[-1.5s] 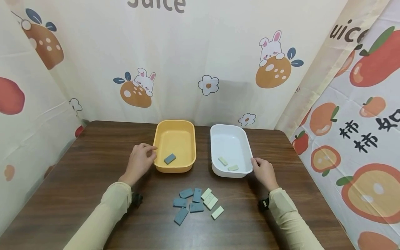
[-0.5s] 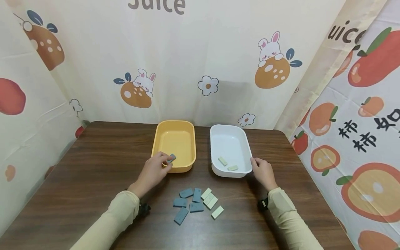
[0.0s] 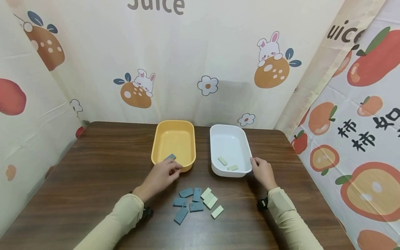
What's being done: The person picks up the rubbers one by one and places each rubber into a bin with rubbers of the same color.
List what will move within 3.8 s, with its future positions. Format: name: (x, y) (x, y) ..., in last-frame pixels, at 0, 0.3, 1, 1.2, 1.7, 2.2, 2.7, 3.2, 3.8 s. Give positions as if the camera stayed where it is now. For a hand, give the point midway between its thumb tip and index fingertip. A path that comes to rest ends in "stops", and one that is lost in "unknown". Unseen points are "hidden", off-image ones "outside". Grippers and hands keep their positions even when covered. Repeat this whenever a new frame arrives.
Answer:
blue-gray rubber: (186, 193) (186, 193) (187, 192) (187, 192) (188, 193) (186, 190) (185, 183) (182, 171) (176, 155)
left hand: (181, 172) (186, 180) (191, 195) (191, 195) (191, 195) (190, 193) (189, 186) (187, 172) (179, 157)

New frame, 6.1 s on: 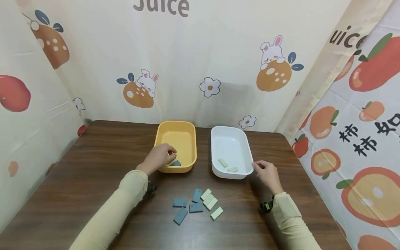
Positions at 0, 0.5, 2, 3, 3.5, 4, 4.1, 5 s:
pale green rubber: (206, 194) (206, 194) (206, 194) (206, 194) (206, 195) (206, 194) (206, 194) (209, 187)
left hand: (175, 155) (165, 153) (153, 151) stops
right hand: (254, 166) (254, 165) (243, 161) (211, 186) (206, 194) (203, 197) (203, 198) (206, 192)

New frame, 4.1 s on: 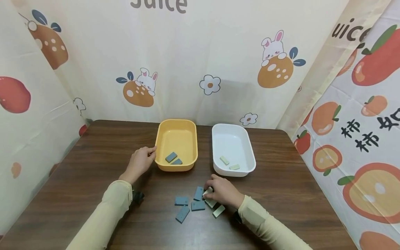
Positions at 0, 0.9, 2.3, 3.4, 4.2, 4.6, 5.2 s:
pale green rubber: (208, 192) (211, 186) (224, 166) (233, 159) stops
right hand: (204, 197) (207, 190) (220, 169) (230, 160) (232, 161) (232, 157) (239, 152)

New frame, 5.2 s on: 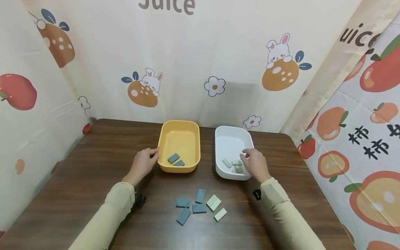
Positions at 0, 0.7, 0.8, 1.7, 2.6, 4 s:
left hand: (158, 151) (157, 151) (157, 151) (157, 151) (170, 156) (193, 177)
right hand: (243, 155) (258, 159) (258, 160) (258, 166) stops

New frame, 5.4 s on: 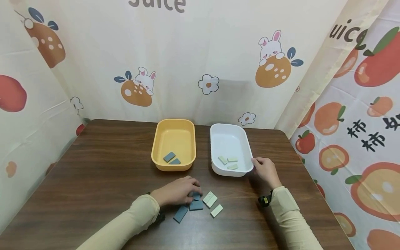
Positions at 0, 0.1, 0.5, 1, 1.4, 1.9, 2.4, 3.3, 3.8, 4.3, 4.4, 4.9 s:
blue-gray rubber: (196, 195) (196, 195) (195, 194) (194, 192) (194, 189) (194, 186) (192, 178) (183, 159) (181, 155) (183, 156) stops
left hand: (198, 198) (197, 198) (196, 197) (195, 195) (195, 192) (193, 188) (192, 180) (184, 161) (182, 156) (184, 158) stops

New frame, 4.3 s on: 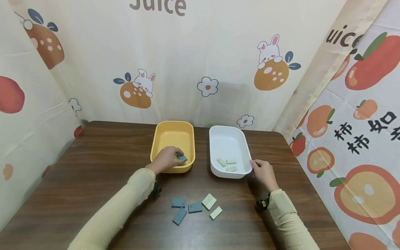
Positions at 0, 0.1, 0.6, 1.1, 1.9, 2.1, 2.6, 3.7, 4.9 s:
left hand: (183, 160) (184, 160) (184, 162) (184, 156) (180, 153) (178, 153) (171, 153) (157, 153) (152, 154)

